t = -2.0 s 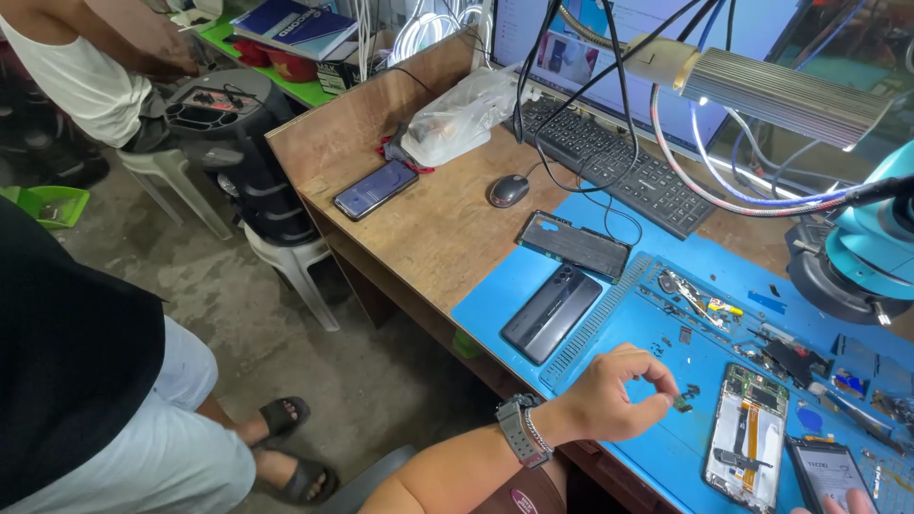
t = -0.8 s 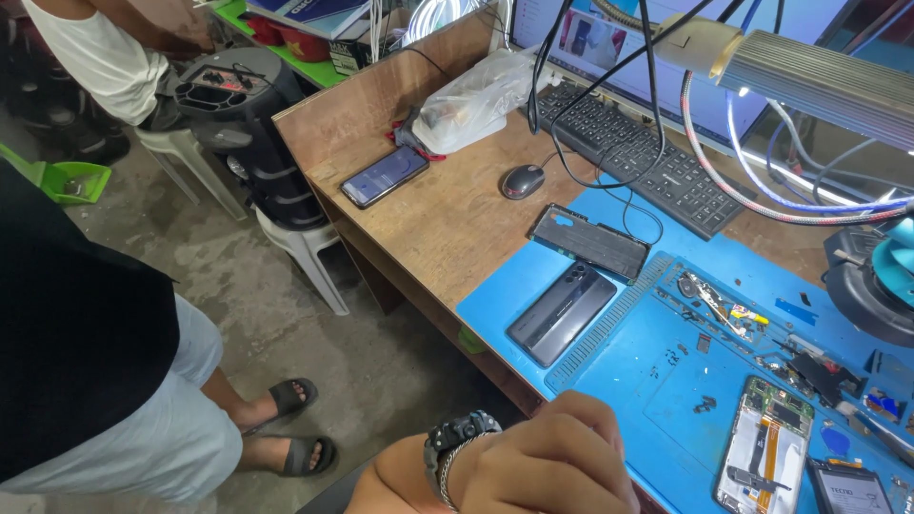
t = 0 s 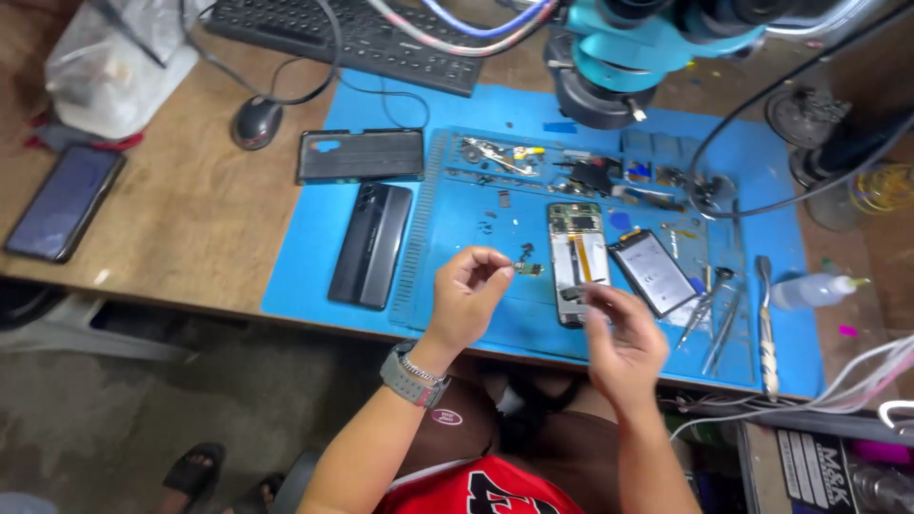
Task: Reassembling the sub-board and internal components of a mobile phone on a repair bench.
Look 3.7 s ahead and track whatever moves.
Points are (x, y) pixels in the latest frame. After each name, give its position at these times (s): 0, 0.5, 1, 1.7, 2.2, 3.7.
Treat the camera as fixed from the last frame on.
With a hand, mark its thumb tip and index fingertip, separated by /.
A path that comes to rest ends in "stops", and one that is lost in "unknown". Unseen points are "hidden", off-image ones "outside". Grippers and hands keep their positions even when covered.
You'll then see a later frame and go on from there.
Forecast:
small green sub-board: (527, 267) (541, 290) (544, 292) (556, 297) (535, 278) (565, 302)
left hand: (510, 270)/(508, 264) (528, 283)/(532, 274) (536, 289)/(537, 281) (541, 299)/(542, 294) (527, 296)/(528, 295) (556, 301)/(560, 296)
right hand: (590, 310)/(599, 289) (556, 295)/(561, 280) (556, 295)/(560, 284) (568, 308)/(584, 286) (789, 296)/(858, 307) (564, 310)/(566, 295)

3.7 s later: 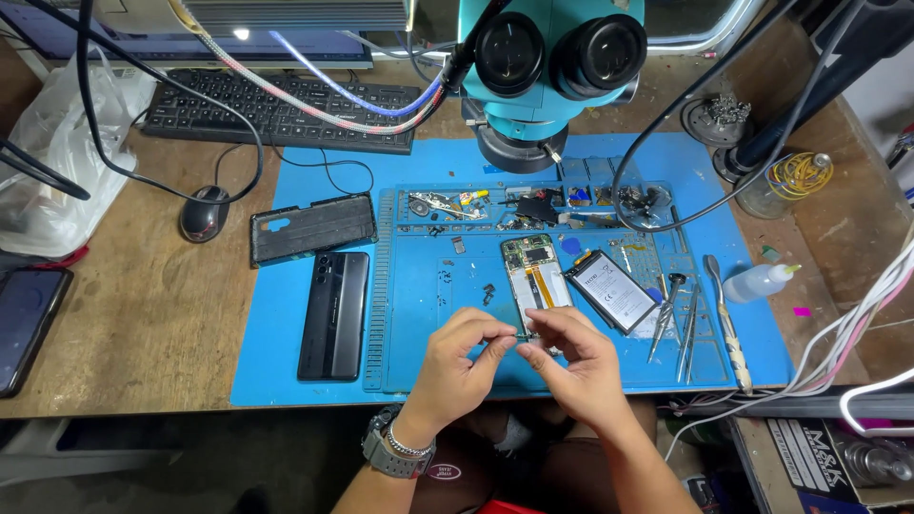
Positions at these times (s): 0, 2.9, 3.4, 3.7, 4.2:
left hand: (513, 339)/(517, 334) (498, 344)/(499, 345) (502, 339)/(503, 325) (513, 335)/(513, 316) (519, 337)/(521, 322)
right hand: (526, 344)/(525, 329) (623, 409)/(657, 494) (530, 329)/(538, 312) (521, 341)/(530, 317) (534, 345)/(540, 322)

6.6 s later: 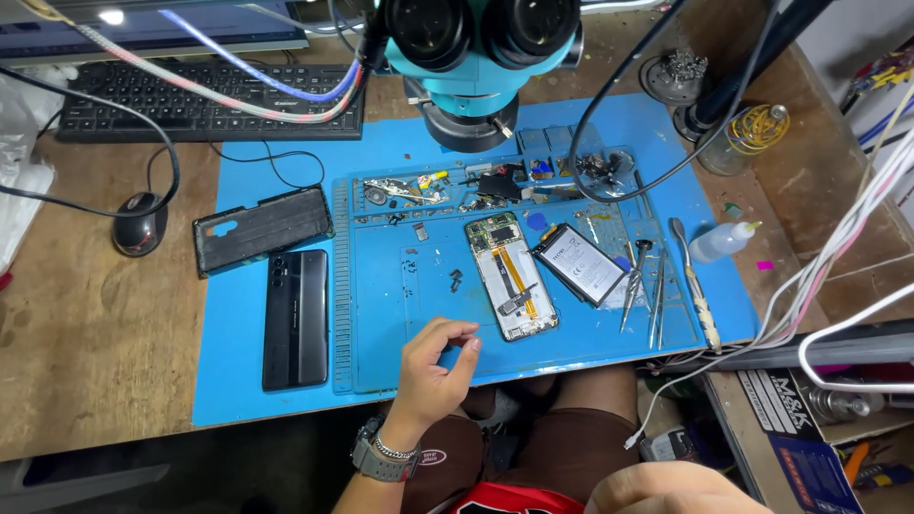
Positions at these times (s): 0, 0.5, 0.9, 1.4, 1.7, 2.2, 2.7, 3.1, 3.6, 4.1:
small green sub-board: hidden (579, 376) (490, 329) (498, 314) (525, 291) (524, 303) (523, 314) (512, 326) (529, 339) hidden
left hand: (478, 344)/(480, 331) (477, 344)/(482, 335) (480, 340)/(479, 324) (475, 326)/(480, 321) (466, 338)/(466, 324) (465, 345)/(467, 337) (482, 337)/(486, 320) (502, 336)/(506, 312) (490, 333)/(491, 317) (487, 341)/(492, 328)
right hand: (694, 476)/(673, 474) (583, 397)/(594, 362) (506, 317)/(505, 319) (510, 319)/(512, 288) (530, 298)/(535, 278) (728, 507)/(670, 506) (535, 321)/(543, 299) (520, 334)/(526, 315) (538, 349)/(538, 334) outside

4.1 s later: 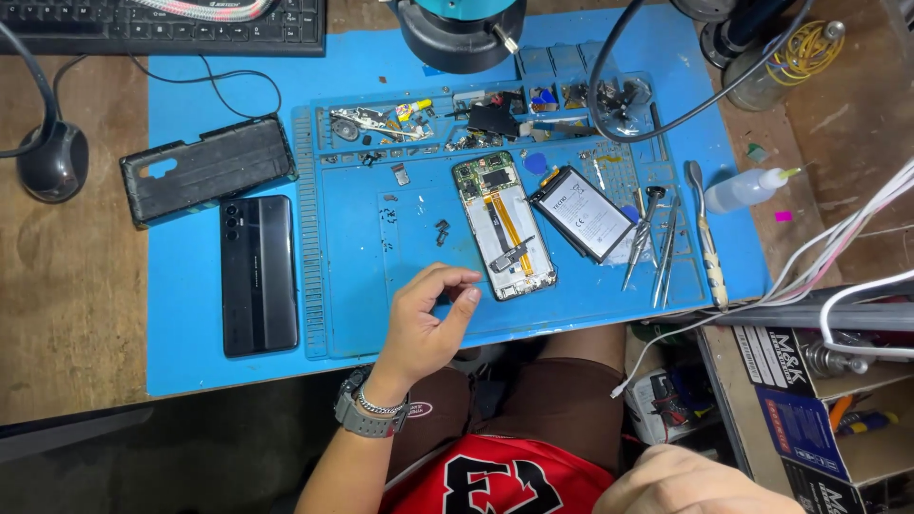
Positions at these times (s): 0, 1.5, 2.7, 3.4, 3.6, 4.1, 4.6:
metal tweezers: (665, 258) (639, 304) (552, 343) (606, 348) (606, 340) (702, 327) (675, 265)
left hand: (474, 294)/(480, 279) (469, 314)/(467, 300) (518, 298)/(512, 287) (532, 317)/(523, 301) (529, 309)/(527, 302) (512, 364)/(522, 374) (492, 372)/(478, 375)
right hand: outside (633, 299)/(642, 295) (539, 336)/(539, 345) (581, 345)/(597, 349) (586, 337)/(601, 339) (676, 323)/(684, 317) (651, 271)/(666, 245)

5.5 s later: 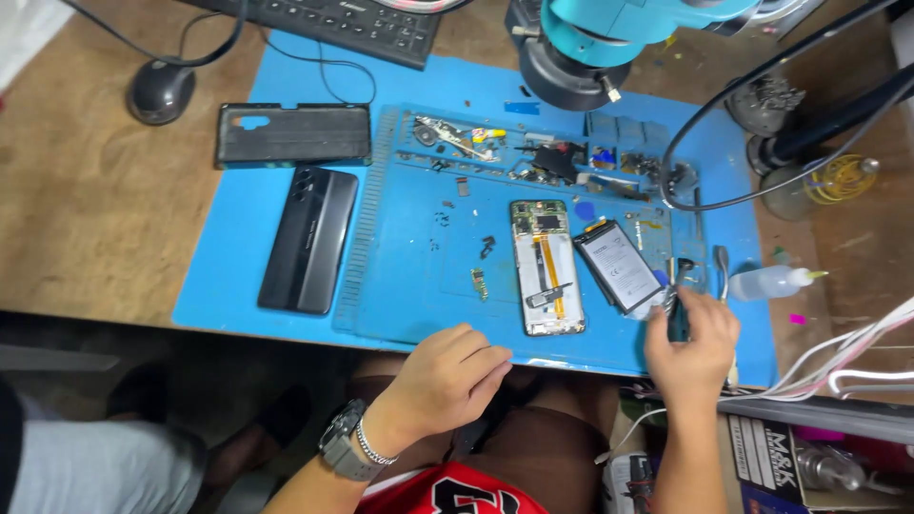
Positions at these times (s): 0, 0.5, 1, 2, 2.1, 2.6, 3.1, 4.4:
small green sub-board: (480, 284) (480, 284) (480, 284) (492, 281) (492, 283) (497, 303) (497, 309) (495, 314)
toothbrush with wrapped handle: (724, 278) (724, 278) (724, 278) (724, 278) (731, 286) (730, 301) (639, 346) (527, 340)
left hand: (506, 362)/(505, 359) (505, 335)/(509, 330) (501, 332)/(502, 328) (484, 288)/(477, 277) (481, 293)/(480, 275) (485, 312)/(484, 300) (492, 325)/(484, 312) (491, 321)/(487, 320)
right hand: (662, 308)/(679, 289) (705, 344)/(709, 330) unknown

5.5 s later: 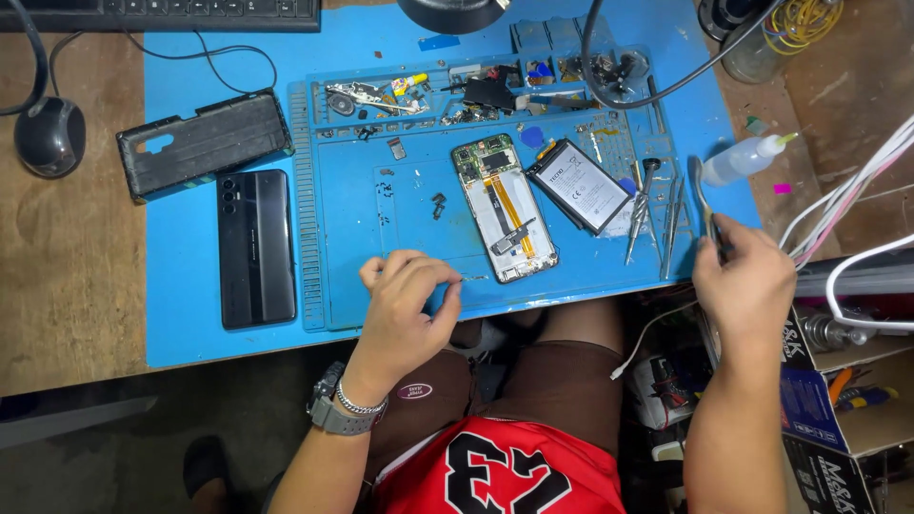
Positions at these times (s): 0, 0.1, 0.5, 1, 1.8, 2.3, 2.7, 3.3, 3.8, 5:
small green sub-board: (473, 278) (477, 282) (526, 295) (542, 275) (538, 269) stops
left hand: (456, 288)/(459, 288) (470, 288)/(475, 284) (524, 284)/(540, 282) (526, 295)/(522, 279) (523, 284)/(519, 280) (521, 282)/(520, 276) (526, 280)/(524, 273) (528, 281)/(526, 271) (528, 281)/(527, 272) (521, 284)/(534, 277)
right hand: (710, 246)/(722, 217) (696, 240)/(710, 216) (531, 306)/(544, 278) (554, 277)/(562, 261) (545, 276)/(562, 260) (564, 274)/(575, 252) (555, 286)/(548, 271) stops

